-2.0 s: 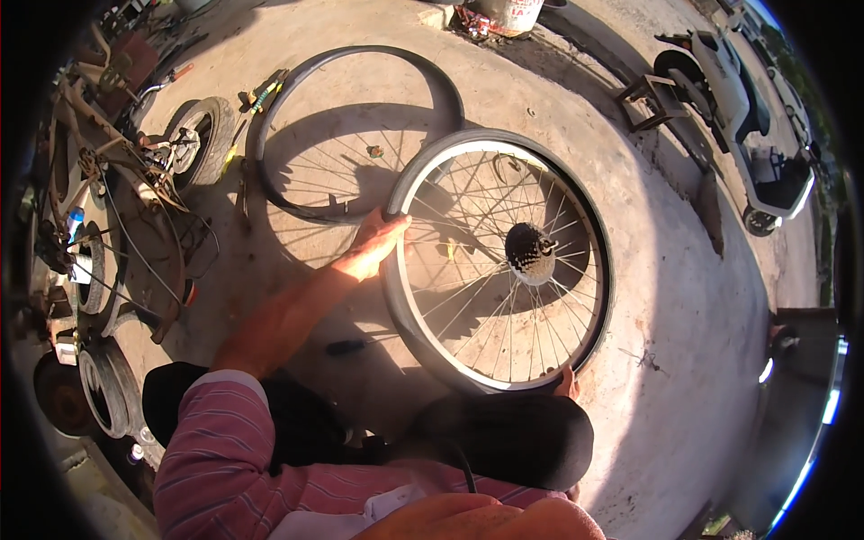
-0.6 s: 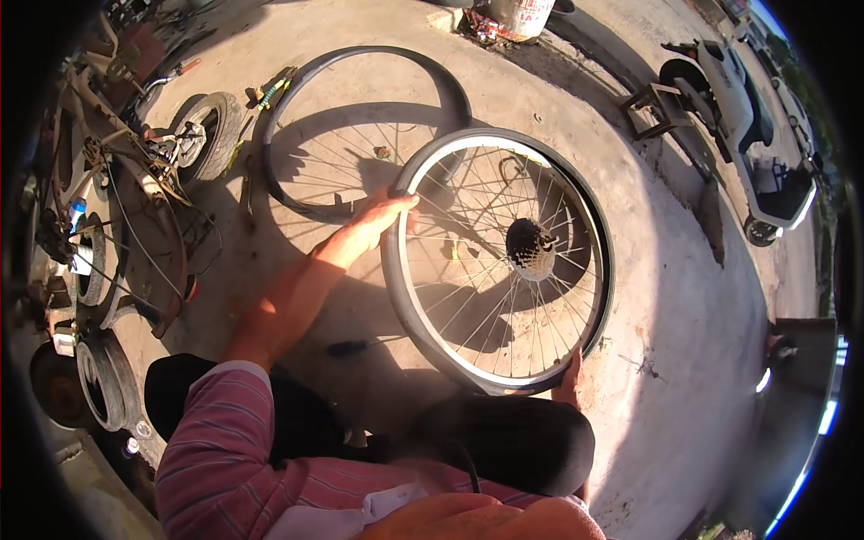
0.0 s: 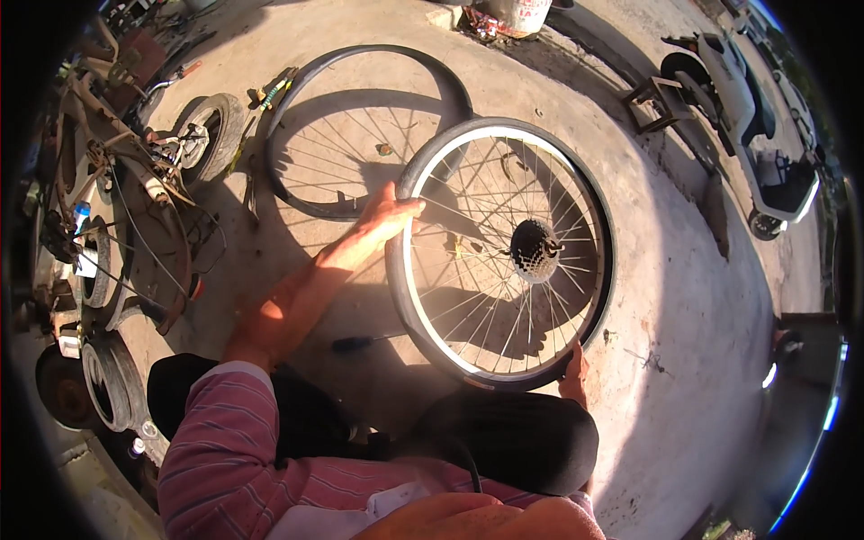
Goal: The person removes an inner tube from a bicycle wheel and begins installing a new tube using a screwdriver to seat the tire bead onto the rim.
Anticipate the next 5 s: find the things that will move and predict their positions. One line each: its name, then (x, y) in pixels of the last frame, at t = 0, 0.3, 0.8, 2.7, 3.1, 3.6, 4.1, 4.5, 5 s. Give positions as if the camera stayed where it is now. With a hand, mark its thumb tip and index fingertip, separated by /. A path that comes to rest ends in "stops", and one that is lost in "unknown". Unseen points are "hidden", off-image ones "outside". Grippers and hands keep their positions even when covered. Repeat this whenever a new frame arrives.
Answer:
spoked bicycle wheel with tire: (505, 255) (505, 253) (507, 255) (507, 244) (507, 241) (504, 241) (504, 242) (503, 239) (493, 240)
left hand: (421, 204)/(407, 195) (424, 197)/(405, 189) (421, 197)/(413, 194) (406, 192)/(398, 193) (401, 188)/(394, 187) (399, 191)/(390, 190) (395, 197)/(381, 196) (394, 206)/(378, 198) (390, 237)/(372, 236)
right hand: (579, 342)/(567, 349) (571, 346)/(562, 352) (561, 367)/(563, 359) (562, 351)/(560, 345) (578, 334)/(567, 337) (588, 322)/(578, 330) (576, 332)/(564, 336) (570, 332)/(570, 332) (516, 366)/(542, 351)

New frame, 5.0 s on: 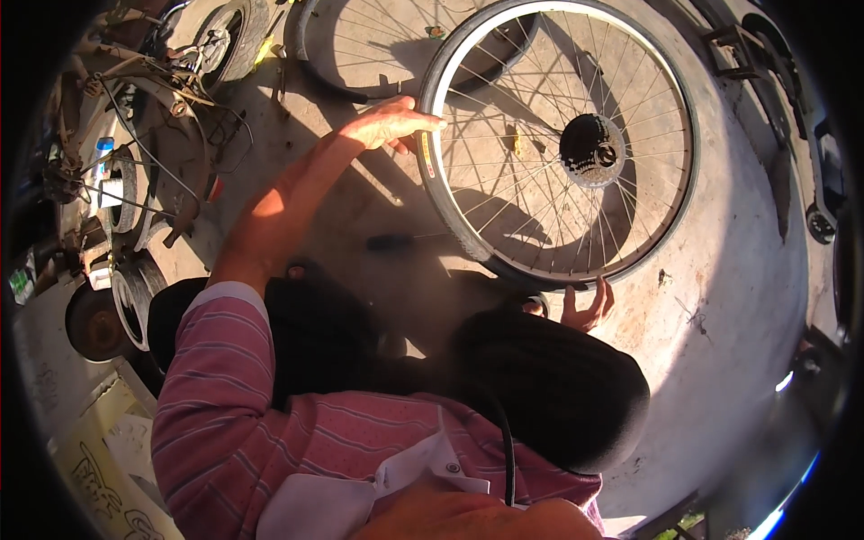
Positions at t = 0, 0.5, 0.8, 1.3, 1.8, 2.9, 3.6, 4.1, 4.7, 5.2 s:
black rubber inner tube: (416, 24) (416, 24) (416, 24) (416, 24) (416, 24) (416, 24) (420, 3) (528, 50) (526, 106) (533, 120)
blue-handled screwdriver: (406, 242) (406, 242) (406, 242) (406, 242) (406, 242) (406, 242) (406, 242) (406, 242) (406, 242) (352, 150)
left hand: (444, 123)/(423, 122) (455, 108)/(445, 109) (484, 68)/(478, 78) (460, 127)/(455, 130) (464, 82)/(459, 91) (436, 95)/(442, 111) (395, 81)/(389, 70) (534, 181)/(545, 153) (388, 226)/(375, 212) (336, 154)/(338, 148)
right hand: (567, 289)/(597, 279) (521, 290)/(533, 272) (550, 299)/(567, 285) (479, 265)/(493, 260) (528, 292)/(538, 285) (489, 289)/(504, 277) (478, 273)/(486, 262) (530, 228)/(520, 200) (571, 215)/(565, 205) (579, 215)/(573, 226)

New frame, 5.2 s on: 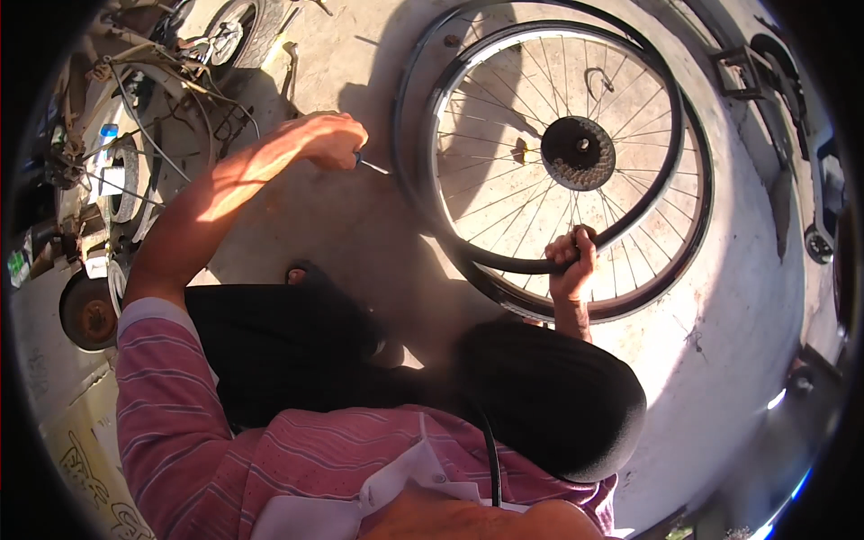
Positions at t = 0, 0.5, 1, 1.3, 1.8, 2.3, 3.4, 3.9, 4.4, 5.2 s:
black rubber inner tube: (539, 134) (559, 144) (559, 148) (557, 148) (557, 158) (568, 167) (566, 170) (565, 170) (543, 153) (518, 137)
blue-handled screwdriver: (356, 158) (574, 230) (601, 203) (580, 169) (566, 179) (571, 213) (559, 247) (553, 248) (539, 251) (550, 251)
left hand: (340, 161)/(342, 155) (521, 213)/(534, 204) (581, 148)/(568, 155) (572, 179)/(568, 176) (577, 215)/(575, 214) (581, 238)/(589, 235) (577, 251)/(588, 247) (577, 249)/(587, 246) (574, 252)/(580, 252) (586, 267)/(576, 253)
right hand: (582, 230)/(576, 240) (569, 234)/(555, 228) (559, 237)/(554, 227) (567, 239)/(565, 228) (598, 241)/(581, 231) (601, 246)/(586, 240) (602, 246)/(590, 234) (602, 246)/(591, 233) (597, 243)/(586, 233) (607, 239)/(582, 226)

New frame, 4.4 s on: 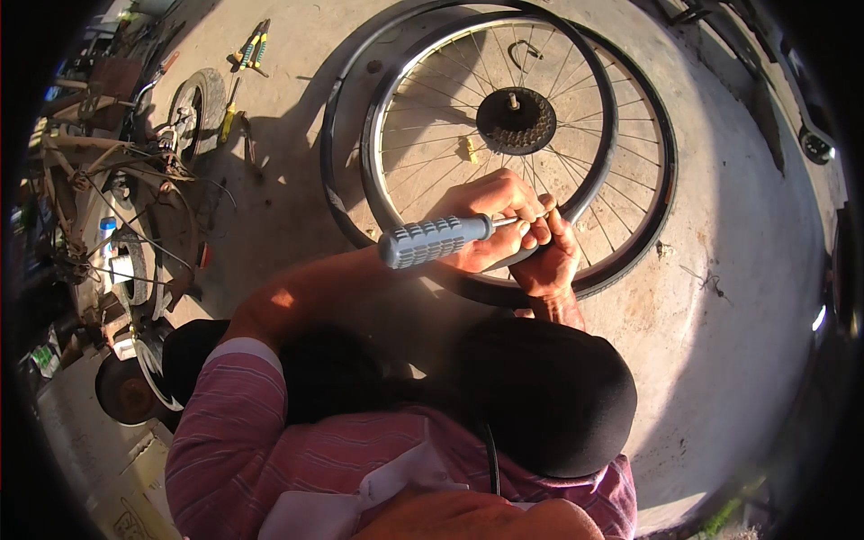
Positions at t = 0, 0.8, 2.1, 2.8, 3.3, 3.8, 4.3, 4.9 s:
spoked bicycle wheel with tire: (517, 144) (517, 144) (517, 144) (517, 144) (517, 144) (519, 150) (493, 125) (487, 117)
black rubber inner tube: (468, 135) (460, 127) (470, 129) (475, 147) (483, 158) (480, 147) (451, 127) (458, 135)
blue-handled screwdriver: (462, 234) (480, 232) (477, 226) (286, 110) (304, 167) (306, 149) stops
left hand: (526, 228)/(530, 226) (542, 241)/(528, 228) (530, 233)/(532, 225) (319, 122)/(321, 123) (313, 126)/(304, 122) (412, 160)/(402, 155) (396, 156)/(390, 144) (463, 299)/(466, 284)
right hand: (564, 213)/(549, 206) (579, 207)/(549, 201) (559, 213)/(551, 208) (545, 234)/(536, 223) (543, 260)/(545, 249) (549, 241)/(540, 228) (544, 208)/(537, 201) (587, 210)/(575, 187)

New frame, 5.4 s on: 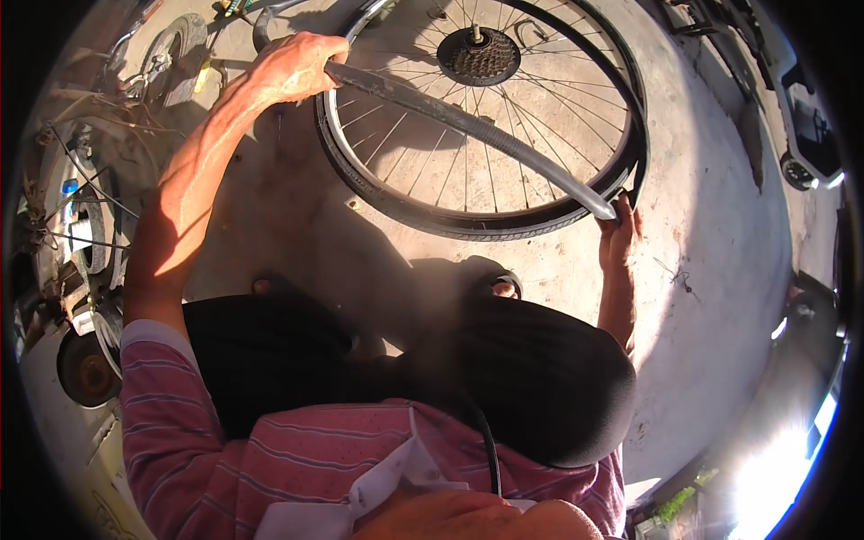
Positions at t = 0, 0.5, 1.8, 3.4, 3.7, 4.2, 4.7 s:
black rubber inner tube: (466, 81) (470, 98) (452, 101) (440, 105) stops
left hand: (344, 86)/(345, 71) (340, 164)/(352, 150) (460, 210)/(464, 206) (466, 251)/(467, 238) (466, 253)/(468, 239) (477, 230)/(477, 223) (470, 216)/(466, 217)
right hand: (633, 203)/(627, 192) (589, 226)/(589, 227) (534, 213)/(537, 227) (497, 240)/(496, 237) (499, 248)/(497, 242) (489, 256)/(490, 240) (487, 254)/(480, 237)

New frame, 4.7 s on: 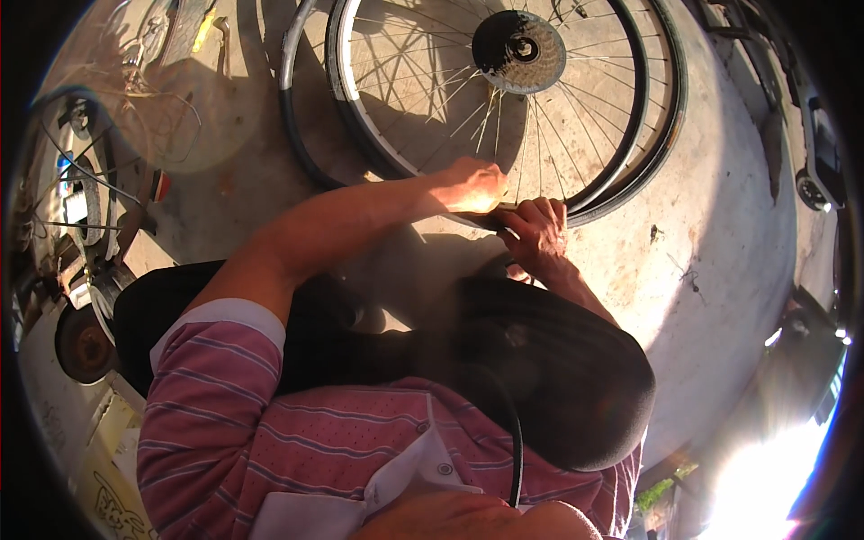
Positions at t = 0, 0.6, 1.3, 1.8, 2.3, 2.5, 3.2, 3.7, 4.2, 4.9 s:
left hand: (489, 190)/(484, 191) (490, 196)/(483, 195) (493, 195)/(484, 195) (500, 195)/(493, 195) (509, 196)/(494, 205) (506, 197)/(494, 205) (519, 188)/(503, 205) (498, 214)/(499, 202) stops
right hand: (505, 233)/(500, 215) (505, 232)/(499, 218) (501, 226)/(505, 221) (506, 230)/(511, 222) (510, 216)/(501, 239) (509, 219)/(504, 233) (520, 221)/(511, 239) (512, 224)/(504, 241) (508, 224)/(502, 243) (500, 242)/(506, 232)

